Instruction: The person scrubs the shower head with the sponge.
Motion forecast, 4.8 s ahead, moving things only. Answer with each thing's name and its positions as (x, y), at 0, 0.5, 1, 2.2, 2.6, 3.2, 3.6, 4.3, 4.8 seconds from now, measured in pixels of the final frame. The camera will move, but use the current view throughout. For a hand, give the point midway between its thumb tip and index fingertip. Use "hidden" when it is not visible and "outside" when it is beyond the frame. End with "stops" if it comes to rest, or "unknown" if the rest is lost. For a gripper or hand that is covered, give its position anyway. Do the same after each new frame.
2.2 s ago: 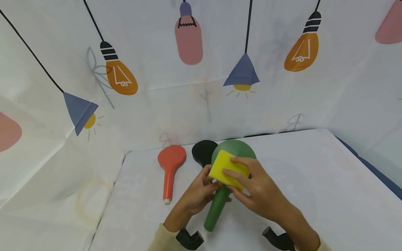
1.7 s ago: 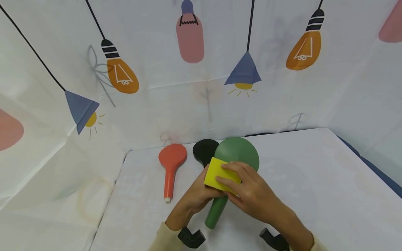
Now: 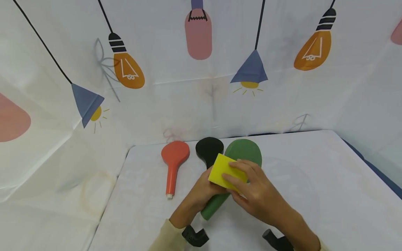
green shower head: (236, 174) (236, 174) (235, 181) (221, 159) (218, 154) (219, 158) (233, 162) (237, 167) (242, 174)
yellow sponge: (227, 173) (226, 172) (242, 156) (248, 154) (229, 167) (230, 201) (226, 180) (233, 171) (261, 150)
left hand: (232, 179) (234, 181) (237, 185) (216, 165) (212, 162) (215, 163) (228, 172) (231, 180) (238, 179)
right hand: (231, 183) (228, 185) (244, 167) (251, 163) (232, 177) (235, 208) (230, 194) (235, 183) (260, 161)

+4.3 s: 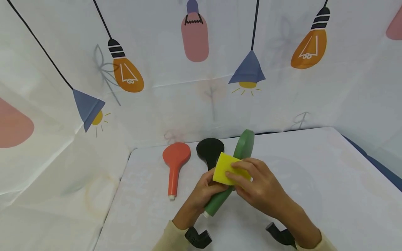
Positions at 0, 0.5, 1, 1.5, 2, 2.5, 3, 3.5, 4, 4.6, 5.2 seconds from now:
green shower head: (236, 166) (241, 173) (237, 168) (245, 174) (245, 167) (238, 171) (235, 171) (246, 176) (246, 176) (251, 184) (258, 197)
yellow sponge: (231, 170) (258, 149) (234, 171) (264, 151) (288, 137) (257, 152) (256, 153) (272, 144) (279, 142) (272, 146) (259, 158)
left hand: (231, 179) (237, 179) (232, 180) (238, 184) (237, 184) (232, 177) (230, 176) (235, 185) (239, 184) (240, 191) (242, 201)
right hand: (233, 182) (258, 159) (237, 181) (269, 159) (293, 142) (266, 163) (263, 161) (281, 146) (287, 141) (283, 148) (268, 159)

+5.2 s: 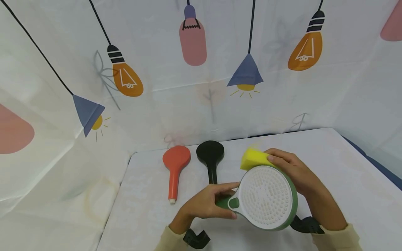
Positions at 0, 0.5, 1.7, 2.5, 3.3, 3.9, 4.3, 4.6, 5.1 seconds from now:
green shower head: (258, 199) (246, 182) (242, 189) (242, 185) (242, 177) (242, 181) (242, 181) (238, 180) (235, 178)
yellow sponge: (258, 160) (278, 149) (248, 164) (256, 159) (235, 172) (251, 155) (257, 151) (243, 160) (250, 166)
left hand: (241, 203) (237, 193) (239, 195) (240, 194) (239, 191) (240, 193) (240, 193) (238, 192) (235, 188)
right hand: (267, 160) (285, 147) (250, 176) (252, 167) (239, 184) (251, 165) (258, 159) (245, 173) (251, 175)

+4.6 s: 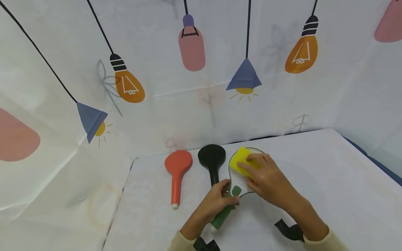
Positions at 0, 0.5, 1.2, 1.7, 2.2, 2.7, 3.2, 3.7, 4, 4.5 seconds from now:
green shower head: (240, 181) (236, 180) (240, 179) (235, 175) (232, 172) (221, 170) (221, 174) (217, 173) (214, 171) (211, 170)
yellow sponge: (244, 162) (251, 166) (259, 152) (248, 167) (245, 199) (240, 170) (228, 173) (221, 191) (222, 210) (241, 234)
left hand: (241, 194) (237, 189) (238, 189) (235, 185) (228, 177) (220, 169) (215, 169) (209, 166) (205, 164) (205, 162)
right hand: (246, 174) (253, 176) (262, 162) (252, 177) (249, 209) (242, 180) (227, 183) (225, 203) (226, 224) (246, 240)

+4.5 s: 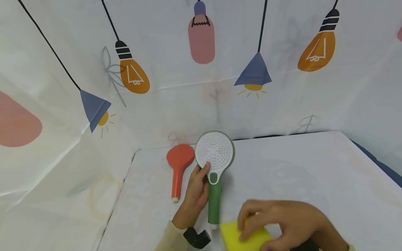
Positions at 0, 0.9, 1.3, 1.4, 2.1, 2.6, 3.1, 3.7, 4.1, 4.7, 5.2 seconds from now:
green shower head: (215, 167) (222, 170) (217, 166) (217, 165) (214, 164) (226, 176) (222, 175) (213, 167) (210, 166) (209, 165) (222, 166)
yellow sponge: (245, 238) (238, 166) (233, 183) (235, 192) (246, 214) (238, 165) (234, 168) (223, 186) (221, 207) (236, 239) (253, 158)
left hand: (209, 160) (220, 168) (214, 164) (212, 163) (209, 160) (223, 164) (220, 163) (206, 157) (200, 153) (195, 152) (214, 160)
right hand: (250, 244) (240, 175) (238, 192) (240, 201) (255, 218) (243, 168) (235, 173) (225, 198) (223, 222) (239, 250) (259, 164)

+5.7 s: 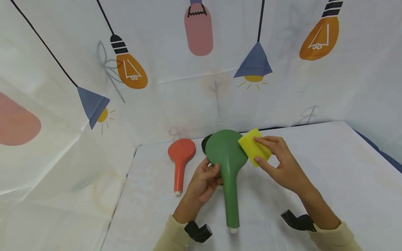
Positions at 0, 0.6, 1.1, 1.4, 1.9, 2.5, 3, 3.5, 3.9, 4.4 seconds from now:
green shower head: (228, 166) (226, 165) (222, 164) (220, 161) (219, 160) (217, 160) (223, 163) (217, 162) stops
yellow sponge: (254, 147) (247, 152) (238, 159) (233, 165) (231, 189) (245, 182) (243, 151) (234, 169) (238, 182) (262, 224)
left hand: (220, 158) (219, 158) (216, 156) (214, 156) (211, 155) (208, 154) (213, 160) (210, 156) stops
right hand: (259, 151) (248, 160) (240, 168) (237, 175) (238, 201) (255, 186) (246, 160) (240, 175) (245, 186) (271, 225)

